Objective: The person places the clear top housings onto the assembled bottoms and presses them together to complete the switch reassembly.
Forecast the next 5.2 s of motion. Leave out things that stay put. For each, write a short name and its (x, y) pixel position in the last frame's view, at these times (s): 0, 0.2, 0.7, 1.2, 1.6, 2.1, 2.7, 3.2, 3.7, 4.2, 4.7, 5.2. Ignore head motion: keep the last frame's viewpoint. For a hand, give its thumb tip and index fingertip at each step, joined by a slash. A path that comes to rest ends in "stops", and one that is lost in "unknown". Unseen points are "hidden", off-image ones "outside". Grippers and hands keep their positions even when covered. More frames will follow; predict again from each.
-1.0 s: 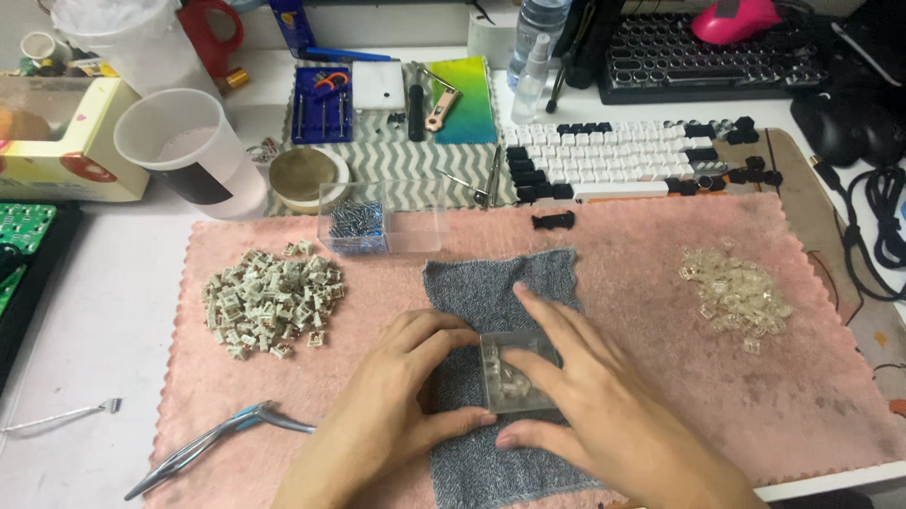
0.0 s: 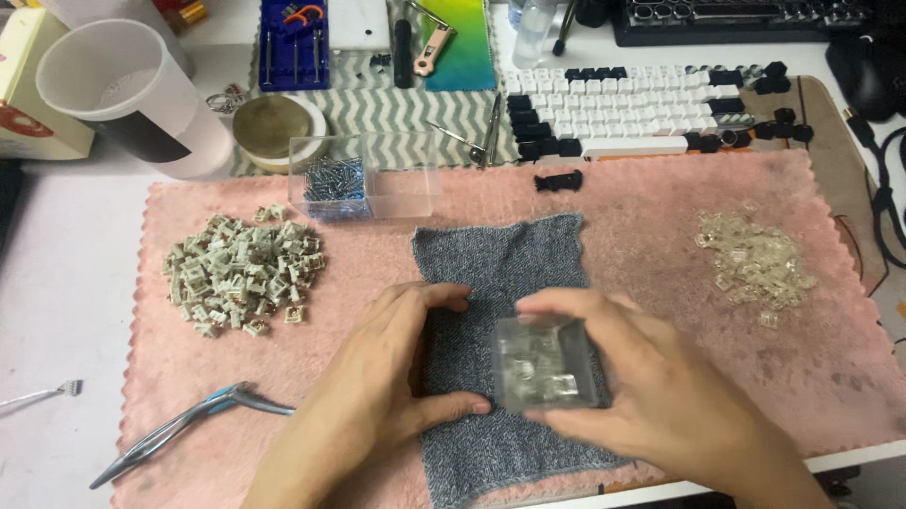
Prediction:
small clear square plastic box of switch housings: (546, 363) (529, 363) (568, 369) (567, 359) (570, 371) (566, 367) (557, 380) (563, 367) (563, 383) (539, 358) (541, 357) (545, 367)
left hand: (491, 414)/(465, 302) (494, 418)/(467, 302) (494, 429)/(469, 301) (495, 430)/(471, 301) (495, 427)/(472, 300) (493, 428)/(469, 304) (491, 428)/(468, 302) (489, 430)/(465, 303) (488, 430)/(465, 305) (501, 436)/(475, 305) (549, 412)/(518, 309) (546, 415)/(520, 314)
right hand: (539, 422)/(525, 316) (520, 429)/(514, 321) (559, 442)/(553, 329) (556, 426)/(553, 319) (563, 446)/(552, 331) (563, 443)/(548, 319) (565, 441)/(537, 333) (562, 429)/(546, 317) (564, 447)/(546, 338) (534, 436)/(528, 315) (494, 448)/(505, 345) (488, 458)/(510, 366)

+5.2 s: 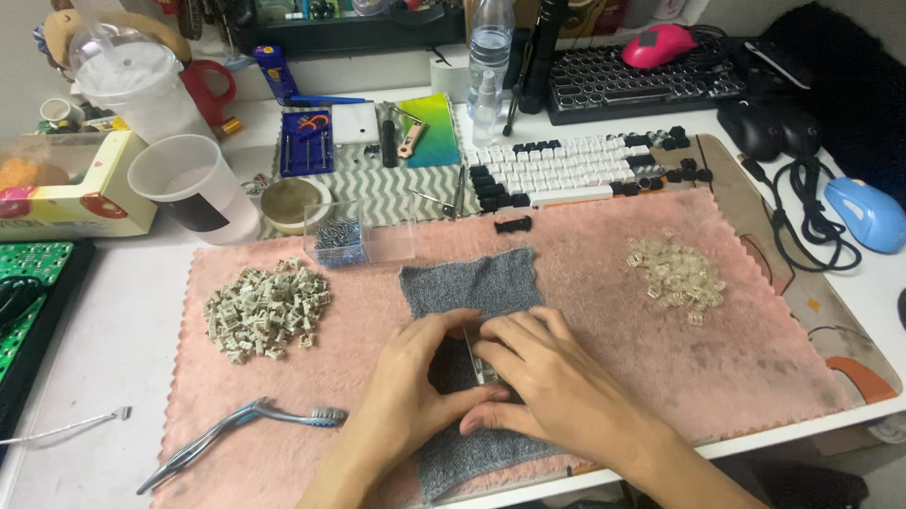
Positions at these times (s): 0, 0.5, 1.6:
right hand: (462, 433)/(475, 359) (453, 432)/(484, 361) (467, 391)/(486, 373)

